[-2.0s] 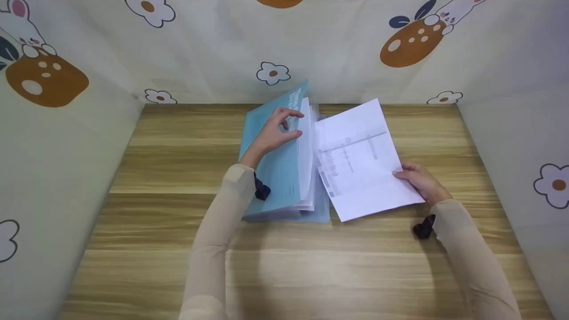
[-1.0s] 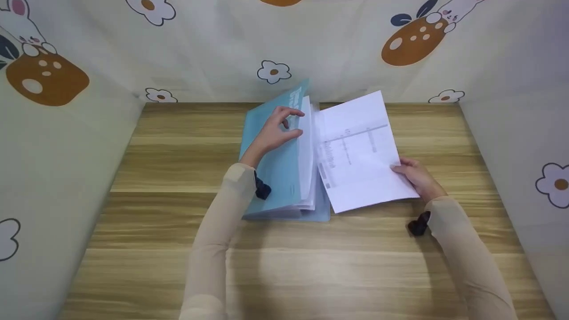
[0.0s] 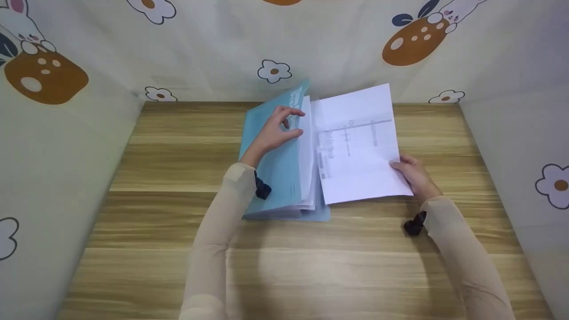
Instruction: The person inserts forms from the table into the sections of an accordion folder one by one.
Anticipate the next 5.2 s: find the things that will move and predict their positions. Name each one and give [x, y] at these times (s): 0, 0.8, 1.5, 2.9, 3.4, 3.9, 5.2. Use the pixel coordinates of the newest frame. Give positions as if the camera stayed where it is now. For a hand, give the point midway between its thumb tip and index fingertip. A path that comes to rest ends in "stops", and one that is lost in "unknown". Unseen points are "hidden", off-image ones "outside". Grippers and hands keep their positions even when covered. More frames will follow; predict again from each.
white printed form: [359, 146] [369, 133] [368, 141] [372, 139] [375, 145] [368, 151] [342, 154]
right hand: [388, 161] [397, 153] [397, 161] [398, 162] [401, 168] [394, 175] [369, 172]

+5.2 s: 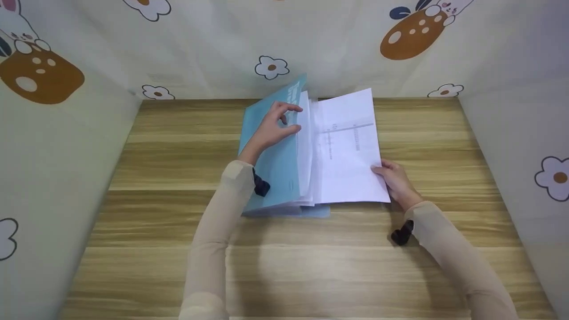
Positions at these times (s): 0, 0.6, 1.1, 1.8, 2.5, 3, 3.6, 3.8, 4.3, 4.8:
white printed form: [341, 150] [329, 151] [326, 152] [323, 152] [322, 156] [321, 155] [318, 155] [317, 155] [316, 156] hidden
right hand: [369, 167] [352, 167] [339, 168] [331, 169] [329, 175] [326, 180] [321, 179] [318, 180] stops

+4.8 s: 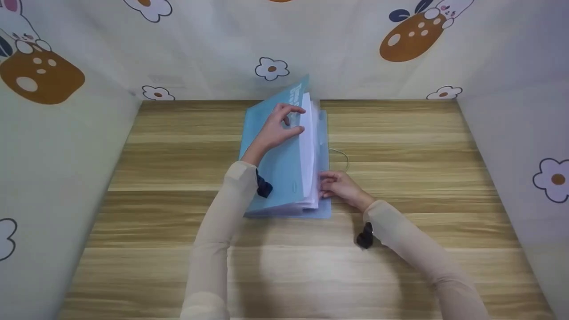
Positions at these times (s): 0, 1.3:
left hand: [300, 122] [310, 130]
right hand: [317, 184] [351, 160]

